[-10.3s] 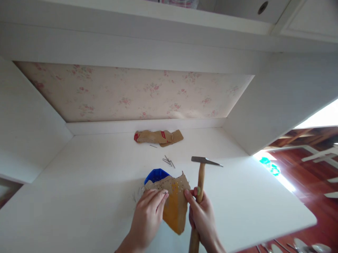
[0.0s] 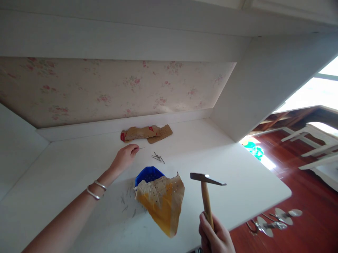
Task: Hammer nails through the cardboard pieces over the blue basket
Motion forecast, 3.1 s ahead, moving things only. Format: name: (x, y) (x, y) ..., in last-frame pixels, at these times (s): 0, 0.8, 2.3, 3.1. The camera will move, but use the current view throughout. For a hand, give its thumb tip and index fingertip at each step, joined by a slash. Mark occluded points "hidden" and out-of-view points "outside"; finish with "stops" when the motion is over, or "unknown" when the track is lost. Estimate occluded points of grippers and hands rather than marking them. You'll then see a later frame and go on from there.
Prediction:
hammer with wooden handle: (205, 195) (197, 186) (194, 184) (192, 184)
thin metal nail: (142, 148) (167, 179) (172, 183) (172, 182)
left hand: (138, 149)/(139, 151) (166, 177)/(167, 178) (171, 183)/(173, 181) (169, 183)/(172, 181)
right hand: (200, 212)/(204, 228) (192, 201)/(195, 217) (190, 200)/(191, 213) (188, 201)/(188, 213)

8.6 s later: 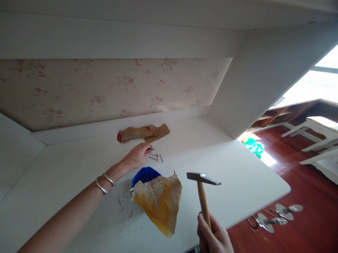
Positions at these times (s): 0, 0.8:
hammer with wooden handle: (202, 196) (192, 188)
thin metal nail: (154, 149) (170, 176)
left hand: (151, 150)/(154, 150) (169, 176)/(171, 180)
right hand: (198, 213)/(200, 228) (189, 208)/(190, 222)

